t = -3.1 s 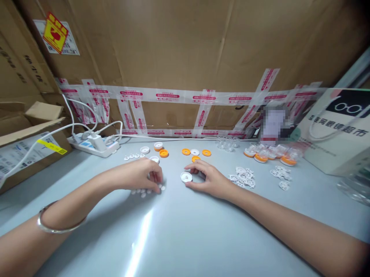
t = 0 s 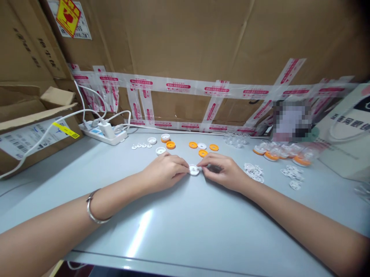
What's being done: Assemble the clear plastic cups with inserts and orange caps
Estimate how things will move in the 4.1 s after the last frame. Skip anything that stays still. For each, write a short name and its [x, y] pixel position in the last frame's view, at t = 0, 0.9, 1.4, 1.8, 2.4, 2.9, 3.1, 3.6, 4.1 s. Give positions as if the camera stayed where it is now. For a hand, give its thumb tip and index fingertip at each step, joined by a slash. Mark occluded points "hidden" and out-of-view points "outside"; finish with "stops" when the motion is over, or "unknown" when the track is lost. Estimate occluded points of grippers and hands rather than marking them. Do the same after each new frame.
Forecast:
orange plastic cap: [171, 145] [171, 145] [171, 145] [178, 145] [198, 152] [198, 160] [199, 164] [200, 163] [199, 166]
left hand: [186, 173]/[191, 175] [185, 174]/[193, 176] [170, 144]/[171, 141] [179, 145]/[176, 147] [198, 149]/[196, 151] [198, 165]/[196, 159] [193, 177]/[192, 164] [200, 181]/[196, 169] [197, 182]/[199, 168]
right hand: [203, 169]/[197, 169] [200, 175]/[196, 170] [209, 155]/[205, 156] [209, 153]/[205, 154] [199, 148]/[199, 150] [203, 163]/[203, 161] [201, 164]/[203, 163] [202, 165]/[204, 164] [203, 171]/[203, 167]

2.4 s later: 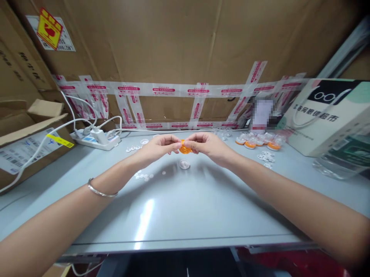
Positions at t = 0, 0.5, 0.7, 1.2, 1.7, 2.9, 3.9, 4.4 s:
orange plastic cap: [185, 148] [186, 155] [187, 158] [189, 157] [188, 160] [184, 163] [187, 166] [187, 167]
left hand: [183, 145]/[183, 146] [186, 158]/[184, 154] [183, 170]/[182, 158] [190, 172]/[186, 162] [187, 173]/[188, 161] [183, 161]/[180, 163] [181, 165]/[185, 169] [182, 168]/[184, 172]
right hand: [184, 144]/[185, 146] [188, 156]/[189, 154] [187, 157]/[190, 156] [189, 158]/[192, 157] [191, 163]/[191, 160] [190, 178]/[188, 157] [186, 176]/[189, 157] [187, 176]/[189, 159]

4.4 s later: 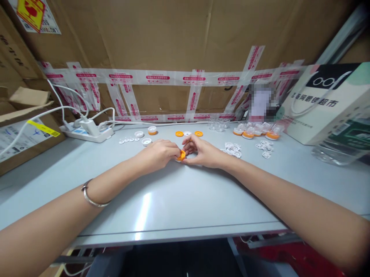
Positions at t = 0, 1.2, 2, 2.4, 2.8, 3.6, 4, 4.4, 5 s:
white round plastic base: [180, 159] hidden hidden hidden [183, 142] [183, 145] [186, 138] stops
orange plastic cap: [182, 155] [183, 155] [178, 154] [179, 155] [180, 140] [180, 142] [185, 133] [188, 138] [186, 136]
left hand: [177, 156]/[180, 161] [179, 158]/[183, 159] [179, 158]/[182, 153] [180, 161]/[178, 159] [178, 145]/[176, 143] [178, 148]/[183, 138] [181, 146]/[184, 132] [178, 146]/[191, 133] [175, 143]/[183, 132]
right hand: [182, 164]/[184, 146] [182, 163]/[183, 148] [181, 163]/[184, 145] [181, 163]/[187, 145] [184, 146]/[185, 139] [187, 145]/[180, 140] [189, 141]/[188, 132] [192, 146]/[189, 132] [188, 144]/[191, 125]

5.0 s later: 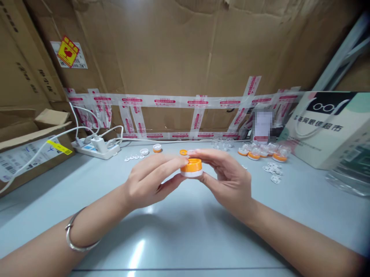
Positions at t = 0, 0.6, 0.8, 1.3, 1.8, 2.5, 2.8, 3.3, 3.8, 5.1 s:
white round plastic base: [192, 173] [191, 163] [193, 164] [197, 162] [191, 167] [190, 167] [191, 168] [190, 168] [189, 169] [186, 170]
orange plastic cap: [191, 165] [188, 157] [190, 158] [190, 162] [185, 166] [185, 166] [185, 166] [184, 167] [183, 169] [182, 168]
left hand: [181, 171]/[189, 164] [178, 173]/[190, 166] [179, 171]/[191, 167] [188, 170]/[187, 167] [183, 170]/[189, 159] [185, 172]/[189, 160] [186, 171]/[190, 160] [184, 172]/[186, 162] [181, 173]/[185, 167] [181, 173]/[185, 166]
right hand: [193, 173]/[196, 156] [196, 161]/[189, 154] [197, 160]/[189, 155] [198, 162]/[192, 162] [191, 165]/[188, 165] [192, 163]/[187, 163] [192, 165]/[189, 165] [192, 165]/[189, 167] [190, 166]/[187, 168] [189, 167]/[185, 167]

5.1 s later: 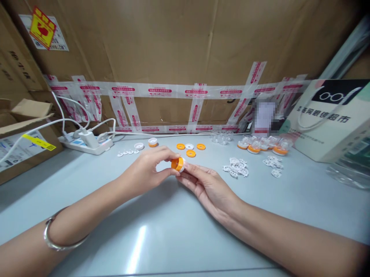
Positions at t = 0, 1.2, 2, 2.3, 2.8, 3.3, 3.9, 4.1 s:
white round plastic base: [183, 165] [184, 162] [182, 160] [176, 166] [170, 178] [169, 181] [176, 168] [179, 163]
orange plastic cap: [177, 164] [177, 158] [167, 143] [163, 165] hidden hidden [163, 165] [163, 165]
left hand: [177, 169]/[181, 162] [178, 164]/[180, 156] [169, 151]/[170, 145] [166, 170]/[172, 165] [170, 170]/[174, 170] [171, 174]/[173, 176] [171, 154]/[173, 155] [175, 164]/[176, 160]
right hand: [185, 163]/[182, 163] [186, 157]/[180, 157] [188, 158]/[181, 158] [182, 166]/[174, 163] [175, 174]/[165, 175] [174, 177]/[164, 179] [180, 167]/[174, 165] [183, 165]/[179, 161]

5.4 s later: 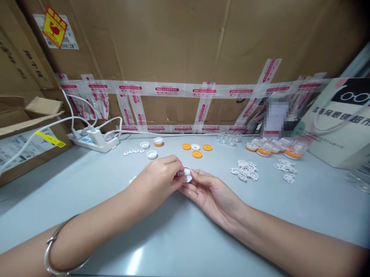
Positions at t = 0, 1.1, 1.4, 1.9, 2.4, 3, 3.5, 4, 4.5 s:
white round plastic base: [186, 175] [187, 173] [187, 174] [187, 170] [187, 169] [195, 164] [195, 166] stops
orange plastic cap: [171, 167] [171, 167] [171, 167] [171, 167] [171, 167] [175, 161] [189, 160] [193, 163] [193, 163]
left hand: [180, 174]/[184, 177] [183, 172]/[186, 176] [183, 173]/[183, 176] [187, 175]/[188, 164] [184, 174]/[192, 164] [177, 164]/[179, 159] [187, 162]/[193, 154] [190, 166]/[196, 157] [191, 166]/[195, 158]
right hand: [188, 172]/[189, 170] [189, 169]/[185, 167] [189, 170]/[186, 169] [191, 167]/[184, 163] [191, 163]/[182, 162] [198, 161]/[195, 159] [197, 160]/[191, 158] stops

